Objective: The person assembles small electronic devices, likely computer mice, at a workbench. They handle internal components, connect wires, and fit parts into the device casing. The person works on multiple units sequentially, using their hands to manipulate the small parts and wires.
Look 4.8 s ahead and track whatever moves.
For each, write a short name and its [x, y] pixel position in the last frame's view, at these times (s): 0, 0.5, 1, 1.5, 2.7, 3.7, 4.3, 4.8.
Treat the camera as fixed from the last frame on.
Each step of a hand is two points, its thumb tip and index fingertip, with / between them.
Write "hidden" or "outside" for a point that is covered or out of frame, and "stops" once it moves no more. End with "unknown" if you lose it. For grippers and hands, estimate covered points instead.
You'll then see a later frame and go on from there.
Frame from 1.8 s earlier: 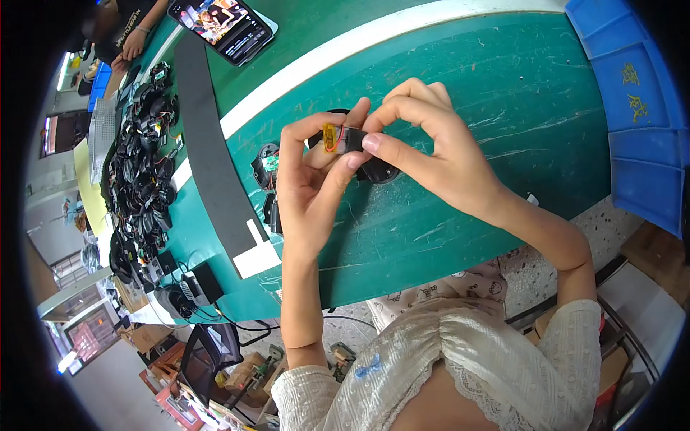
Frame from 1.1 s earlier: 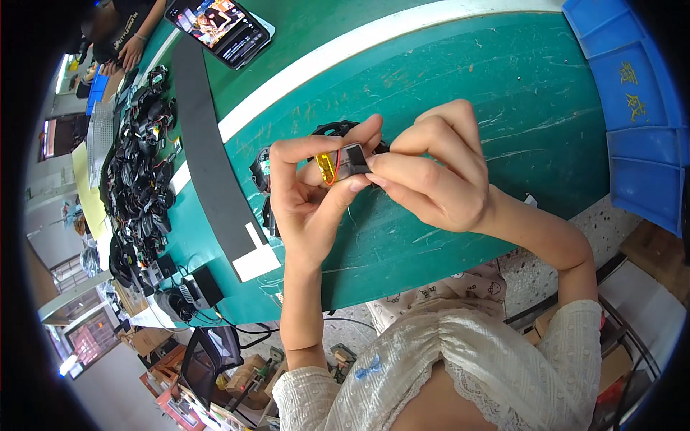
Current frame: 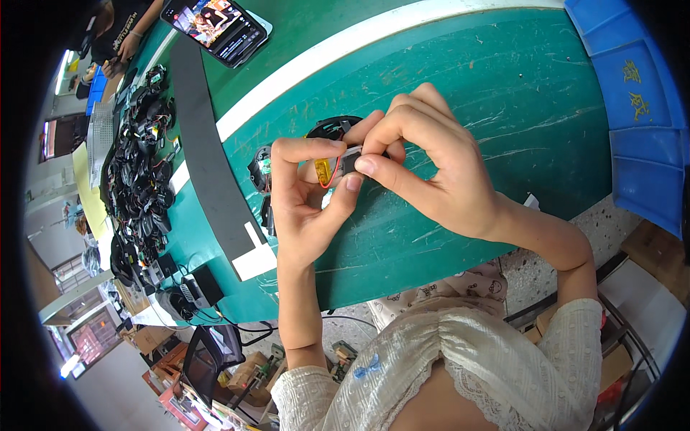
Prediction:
small battery with yellow tape: [339, 166] [346, 162] [345, 148] [321, 135] [369, 144] [351, 113] [369, 117] [376, 120]
left hand: [359, 180]/[331, 149] [364, 175]/[341, 149] [366, 150]/[348, 137] [340, 130]/[330, 117] [377, 162]/[365, 134] [348, 131]/[338, 107] [359, 135]/[353, 117] [368, 137]/[364, 124]
right hand: [369, 162]/[380, 160] [376, 163]/[388, 161] [366, 142]/[387, 134] [372, 105]/[381, 121] [359, 166]/[364, 141] [376, 121]/[368, 111] [380, 127]/[374, 117] [374, 138]/[381, 119]

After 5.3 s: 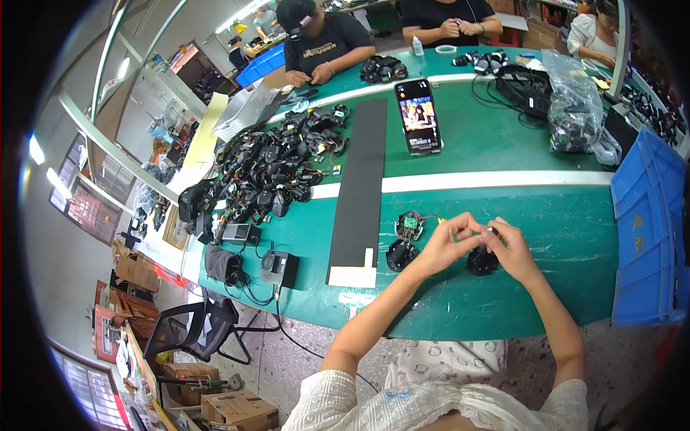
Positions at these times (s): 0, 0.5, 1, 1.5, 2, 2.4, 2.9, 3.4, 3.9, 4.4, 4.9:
small battery with yellow tape: [491, 231] [516, 212] [513, 219] [509, 213] hidden hidden hidden [505, 193] [515, 200] [518, 200] [467, 239]
black two-part casing with circuit board: [483, 258] [483, 258] [483, 258] [483, 258] [483, 258] [484, 238] [483, 239] [483, 239] [491, 241] [490, 240] [485, 213]
left hand: [481, 237]/[481, 235] [456, 207]/[465, 203] [408, 131]/[395, 125] [379, 129]/[375, 131] [488, 239]/[490, 216] [484, 231]/[485, 208] [481, 217]/[476, 210] [482, 217]/[478, 206] [494, 222]/[488, 212] [493, 224]/[491, 207] [485, 213]/[477, 194]
right hand: [484, 233]/[485, 244] [507, 208]/[508, 224] [503, 214]/[503, 230] [500, 210]/[500, 219] [510, 191]/[499, 198] [506, 184]/[488, 185] [504, 177]/[490, 185] [504, 198]/[496, 191] [520, 198]/[511, 203] [525, 195]/[516, 203] [468, 247]/[469, 230]

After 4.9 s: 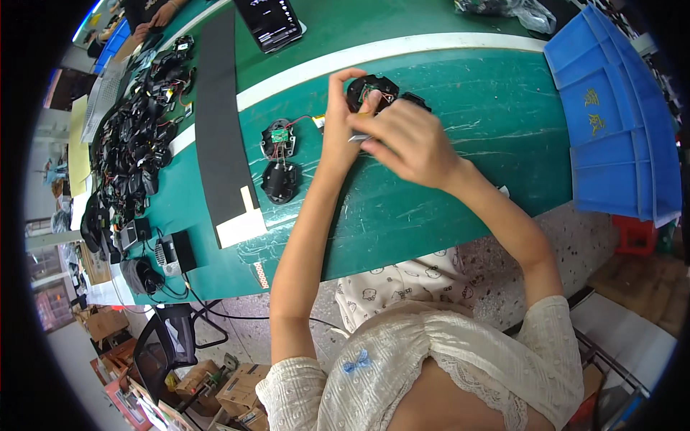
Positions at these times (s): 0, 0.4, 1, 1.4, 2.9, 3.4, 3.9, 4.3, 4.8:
small battery with yellow tape: [359, 138] [332, 131] [333, 114] [333, 104] [431, 81] [429, 87] [409, 84] stops
black two-part casing with circuit board: [379, 96] [383, 97] [388, 93] [389, 97] [390, 102] [389, 98] [396, 100] stops
left hand: [379, 96]/[363, 75] [366, 83]/[366, 70] [338, 74]/[364, 61] [381, 104]/[375, 65] [374, 96]/[371, 76] [374, 93]/[363, 69] [387, 100]/[380, 71] [399, 105]/[393, 73] [398, 106]/[391, 74]
right hand: [364, 149]/[358, 126] [402, 93]/[405, 76] [406, 91]/[403, 88] [400, 94]/[395, 73] [428, 89]/[415, 81] [435, 89]/[426, 77] [418, 90]/[419, 78] [419, 89]/[418, 80] [417, 96]/[417, 84]

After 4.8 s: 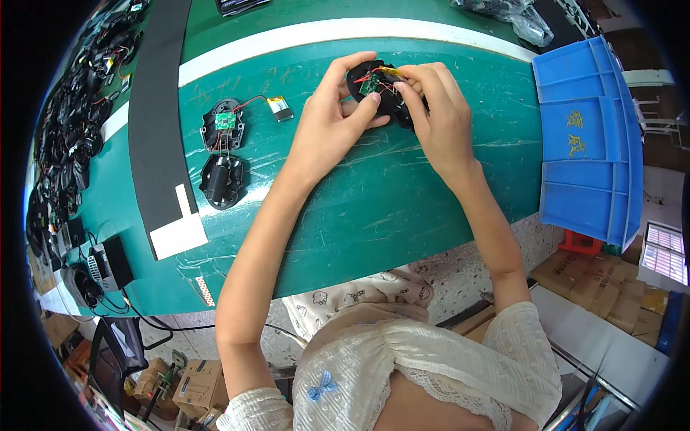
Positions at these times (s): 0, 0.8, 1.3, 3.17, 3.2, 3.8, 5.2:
small battery with yellow tape: [394, 74] [386, 80] [382, 76] [377, 83] [377, 82] [377, 79] [370, 81]
left hand: [378, 96]/[374, 57] [366, 100]/[379, 66] [364, 94]/[375, 64] [373, 92]/[374, 72] [373, 92]/[374, 72] [371, 86]/[374, 72] [353, 74]/[366, 63]
right hand: [401, 87]/[404, 74] [395, 93]/[398, 74] [395, 96]/[394, 71] [388, 89]/[388, 81] [388, 88]/[387, 80] [388, 87]/[389, 77] [384, 92]/[376, 85]

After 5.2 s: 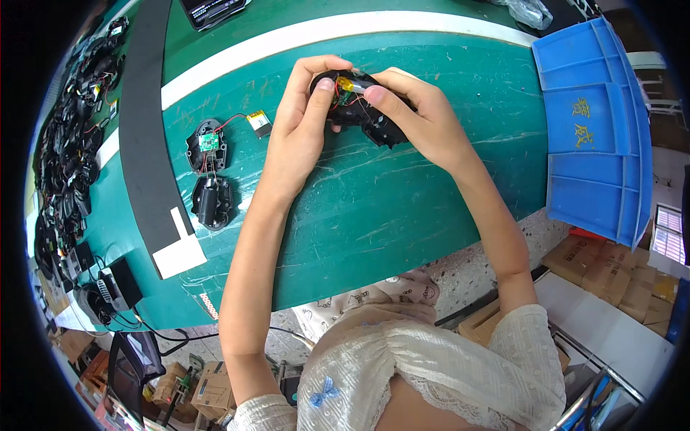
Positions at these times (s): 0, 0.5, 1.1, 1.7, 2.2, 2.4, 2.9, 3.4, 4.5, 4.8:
small battery with yellow tape: [351, 85] [351, 85] [361, 77] [387, 77] [398, 94] [399, 95] [398, 95] [397, 98] [403, 98] [404, 97]
black two-part casing with circuit board: [361, 107] [363, 103] [362, 104] [380, 100] [386, 113] [386, 113] [388, 113] [389, 116] [398, 118] [396, 117]
left hand: [332, 80]/[346, 66] [352, 94]/[351, 64] [367, 105]/[354, 55] [398, 139]/[366, 59] [403, 154]/[379, 74] [404, 155]/[380, 76] [403, 155]/[384, 75] [404, 155]/[390, 80] [403, 159]/[387, 82] [403, 159]/[382, 78]
right hand: [367, 96]/[360, 88] [370, 97]/[361, 78] [378, 83]/[364, 81] [384, 110]/[403, 100] [390, 116]/[410, 107] [393, 110]/[404, 106] [391, 114]/[413, 107] [394, 112]/[413, 110] [400, 104]/[408, 83] [400, 104]/[407, 82]

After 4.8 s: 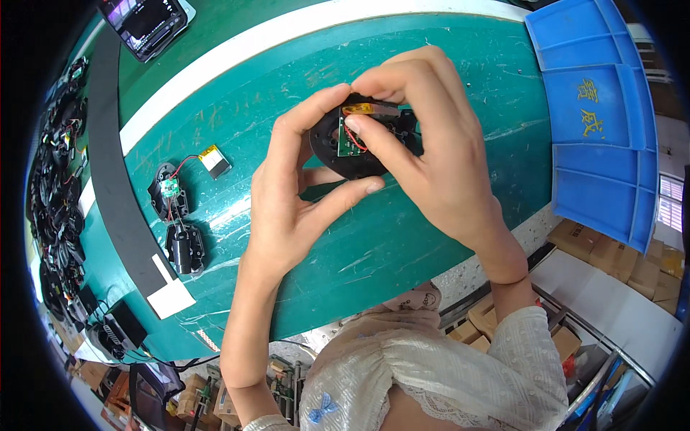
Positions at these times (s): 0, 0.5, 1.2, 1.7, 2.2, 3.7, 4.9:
small battery with yellow tape: [369, 109] [355, 103] [334, 80] [317, 74] [312, 87] [300, 80] [318, 85]
black two-part casing with circuit board: [361, 136] [353, 133] [343, 110] [331, 108] [330, 112] [327, 123] [336, 112]
left hand: [377, 184]/[337, 88] [374, 179]/[329, 85] [350, 149]/[298, 66] [306, 128]/[284, 64] [292, 119]/[283, 69] [280, 113]/[268, 65] [293, 113]/[288, 61]
right hand: [364, 118]/[369, 90] [372, 108]/[366, 93] [377, 82]/[364, 48] [358, 97]/[348, 90] [355, 103]/[348, 93] [365, 104]/[337, 98] [336, 103]/[328, 110]

